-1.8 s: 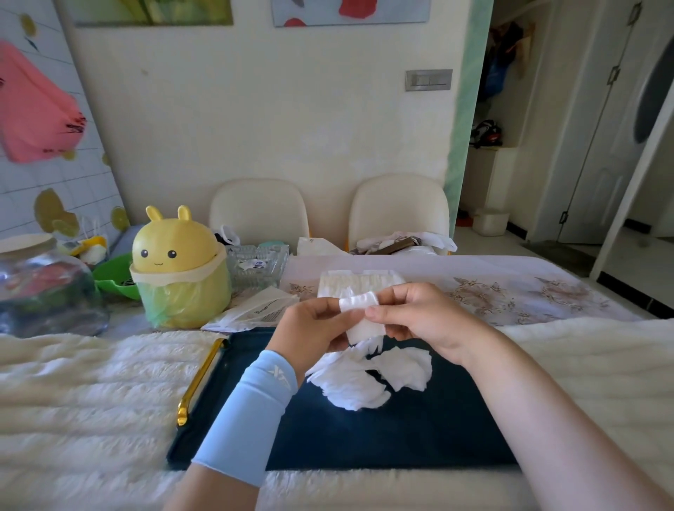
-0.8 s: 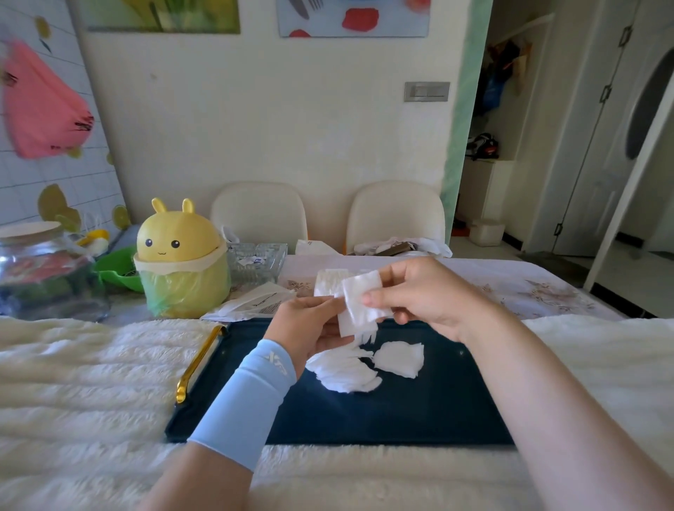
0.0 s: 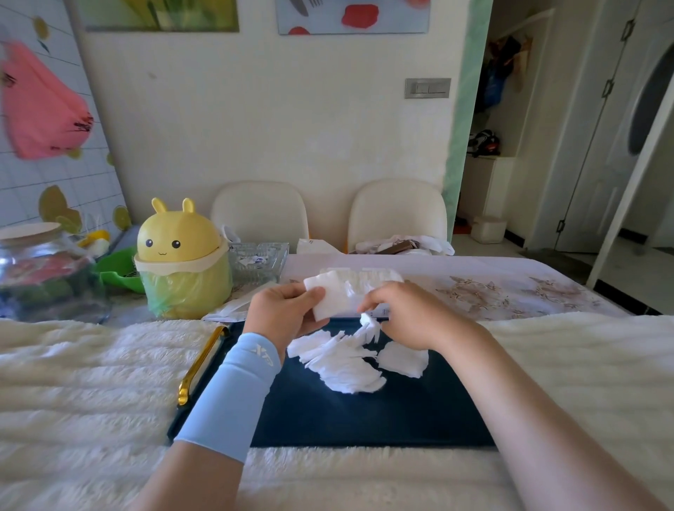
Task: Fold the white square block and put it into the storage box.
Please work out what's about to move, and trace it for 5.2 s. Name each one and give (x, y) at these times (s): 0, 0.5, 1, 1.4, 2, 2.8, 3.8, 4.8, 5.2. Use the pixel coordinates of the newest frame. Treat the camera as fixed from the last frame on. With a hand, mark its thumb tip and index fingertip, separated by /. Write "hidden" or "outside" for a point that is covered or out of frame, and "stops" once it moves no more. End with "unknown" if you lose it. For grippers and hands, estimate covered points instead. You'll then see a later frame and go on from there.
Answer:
stack of white cotton pads: (329, 295) (324, 295) (336, 300) (340, 299) (353, 304) (345, 308) (352, 306) (265, 289) (294, 289)
white square cotton pad: (369, 326) (371, 294) (357, 305) (364, 294) hidden hidden hidden hidden hidden
white square cotton pad: (403, 359) (403, 359) (403, 359) (403, 359) (403, 359) (413, 353) (358, 301) hidden hidden
white square cotton pad: hidden hidden hidden hidden hidden hidden hidden (295, 335) (342, 323)
left hand: (321, 291)/(322, 292) (315, 289)/(320, 292) (345, 305)/(343, 297) (326, 289)/(331, 294) (345, 279)/(355, 292) (337, 298)/(337, 300) (353, 305)/(355, 297) (261, 290)/(256, 282) (286, 287)/(287, 283)
right hand: (393, 316)/(359, 311) (377, 280)/(371, 288) (338, 293)/(346, 286) (367, 284)/(367, 283) (346, 291)/(356, 276) (402, 358)/(414, 350) (351, 292)/(355, 287) (290, 325)/(293, 326) (348, 302)/(341, 299)

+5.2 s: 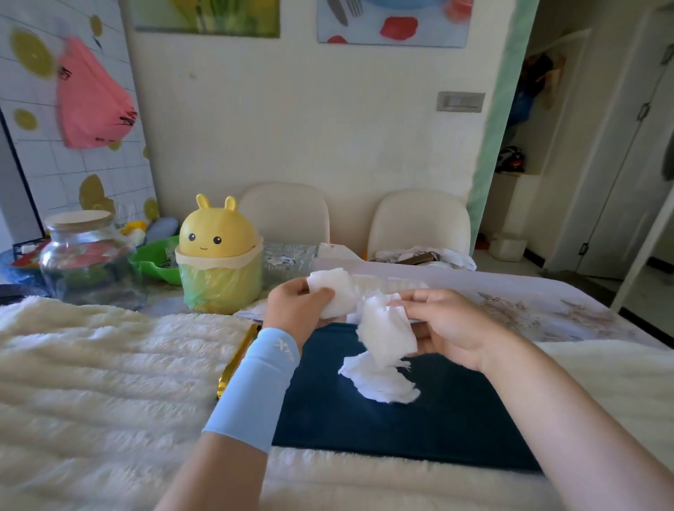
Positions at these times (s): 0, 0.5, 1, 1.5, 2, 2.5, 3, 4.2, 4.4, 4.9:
stack of white cotton pads: (333, 293) (359, 305) (375, 308) (399, 311) (400, 316) (455, 250) (451, 261) (433, 273) (427, 279) hidden
white square cotton pad: (385, 331) (388, 418) stops
white square cotton pad: hidden (400, 355) (403, 305) hidden hidden hidden hidden hidden hidden hidden
left hand: (325, 290)/(327, 286) (354, 302)/(356, 296) (374, 302)/(375, 301) (380, 294)/(391, 305) (400, 317)/(398, 300) (408, 256)/(409, 245) (430, 287)/(435, 277) (425, 294)/(412, 285) (416, 296)/(406, 282) (418, 293)/(406, 288)
right hand: (388, 310)/(380, 307) (396, 346)/(395, 342) (414, 291)/(402, 282) (407, 291)/(402, 283) (402, 315)/(396, 291) (457, 245)/(454, 246) (457, 254)/(460, 259) (423, 280)/(439, 282) (427, 289)/(440, 286) (425, 283)/(426, 276)

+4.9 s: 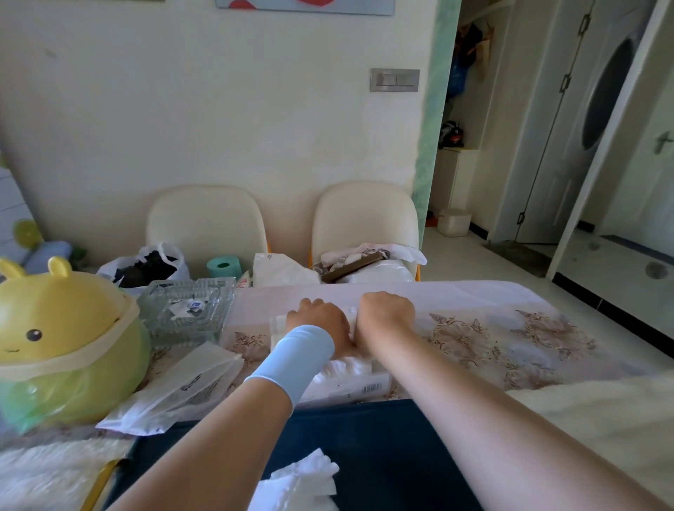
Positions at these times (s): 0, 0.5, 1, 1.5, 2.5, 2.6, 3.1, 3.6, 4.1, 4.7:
stack of white cotton pads: hidden hidden hidden hidden outside (277, 508) (238, 454) (265, 457) (261, 458) (256, 460)
white square cotton pad: hidden hidden hidden hidden (316, 492) (315, 489) (331, 443) (314, 469) (308, 451) (299, 444)
left hand: (359, 345)/(345, 334) (360, 346)/(349, 327) (348, 356)/(341, 324) (326, 353)/(316, 322) outside/(294, 466) outside/(295, 484) (226, 426)/(236, 423) (291, 467)/(288, 447) (282, 450)/(284, 439) (270, 440)/(279, 436)
right hand: (367, 327)/(369, 314) (363, 327)/(370, 320) (339, 333)/(347, 313) (338, 342)/(349, 314) (309, 482)/(287, 476) (316, 469)/(298, 469) (340, 407)/(323, 417) (293, 443)/(303, 438) (314, 421)/(304, 419) (296, 424)/(301, 420)

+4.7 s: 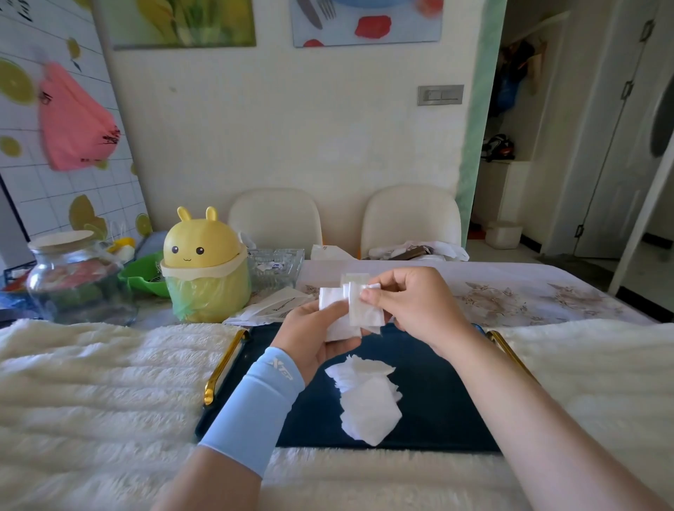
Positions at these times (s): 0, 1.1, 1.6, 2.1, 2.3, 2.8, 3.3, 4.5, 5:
stack of white cotton pads: (338, 314) (354, 310) (345, 308) (348, 305) (349, 299) (349, 300) (362, 311) (332, 309) (355, 311)
white square cotton pad: hidden hidden hidden hidden hidden hidden (370, 368) (371, 302) (363, 312)
left hand: (347, 302)/(352, 303) (336, 294)/(358, 301) (337, 295)/(350, 304) (340, 282)/(353, 301) (341, 296)/(352, 302) (344, 299)/(352, 301) (351, 310)/(360, 304) (325, 300)/(328, 301) (342, 299)/(356, 304)
right hand: (364, 292)/(367, 292) (353, 308)/(357, 302) (362, 299)/(356, 306) (356, 299)/(352, 288) (344, 318)/(343, 288) (359, 284)/(348, 284) (359, 291)/(353, 286) (375, 299)/(364, 290) (362, 307)/(361, 283)

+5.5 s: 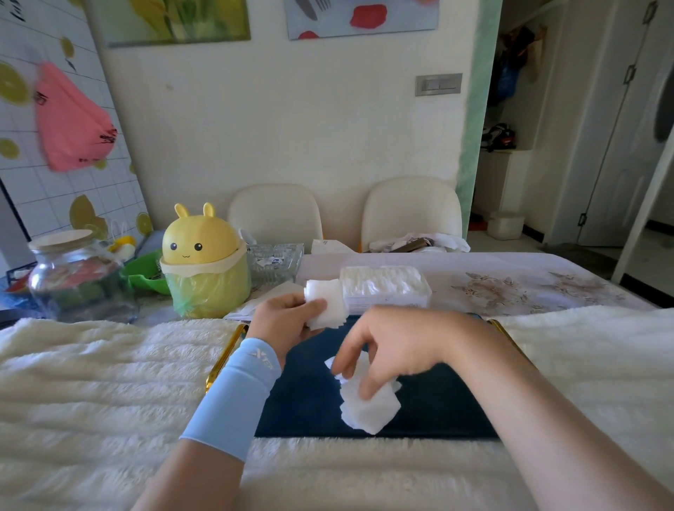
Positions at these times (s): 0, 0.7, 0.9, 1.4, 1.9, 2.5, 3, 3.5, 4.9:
white square cotton pad: (371, 405) (374, 302) (362, 296) (362, 304) hidden hidden hidden hidden hidden
stack of white cotton pads: (324, 303) (328, 297) (341, 298) (354, 300) (320, 297) (338, 294) (355, 293) (382, 290) (412, 280)
white square cotton pad: hidden (342, 393) (342, 393) (342, 393) (346, 384) (358, 287) hidden hidden hidden
left hand: (322, 302)/(322, 303) (322, 290)/(322, 292) (340, 292)/(348, 293) (355, 294)/(358, 300) (318, 297)/(319, 296) (332, 284)/(338, 287) (344, 282)/(351, 288) (379, 294)/(372, 268) (409, 287)/(402, 282)
right hand: (358, 395)/(331, 376) (371, 289)/(369, 280) (361, 281)/(364, 272) (356, 284)/(365, 282) (340, 386)/(345, 374) (359, 283)/(367, 281) (351, 279)/(366, 271) (380, 277)/(373, 272) (407, 289)/(432, 281)

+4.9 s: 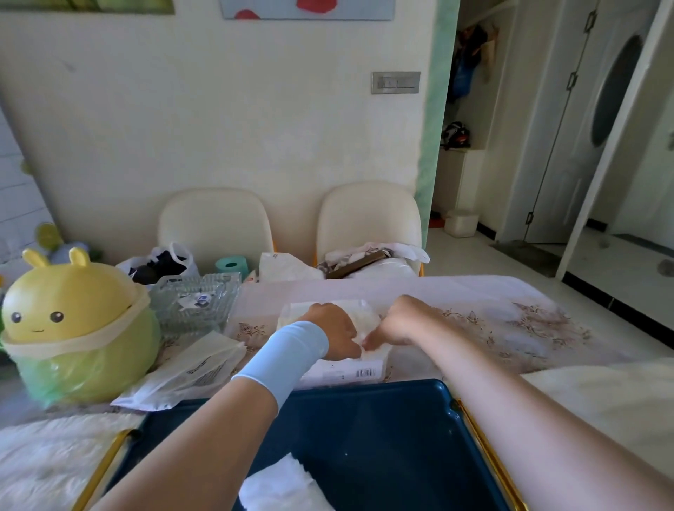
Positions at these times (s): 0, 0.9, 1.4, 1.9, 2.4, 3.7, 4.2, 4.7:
stack of white cotton pads: (284, 488) (284, 488) (284, 488) (284, 488) (277, 474) (240, 399) (261, 420) (291, 419)
white square cotton pad: hidden hidden hidden hidden outside (271, 495) (285, 420) hidden
left hand: (360, 348)/(353, 335) (340, 340)/(346, 321) (319, 336)/(315, 311) (299, 342)/(307, 328) (251, 446)/(281, 447) (229, 409)/(228, 402) (253, 417)/(266, 414) (278, 430)/(289, 416)
right hand: (359, 349)/(389, 333) (376, 344)/(376, 345) (330, 336)/(339, 309) (324, 357)/(305, 365) (291, 480)/(271, 480) (276, 506)/(284, 499) (285, 415)/(282, 408) (282, 417)/(293, 393)

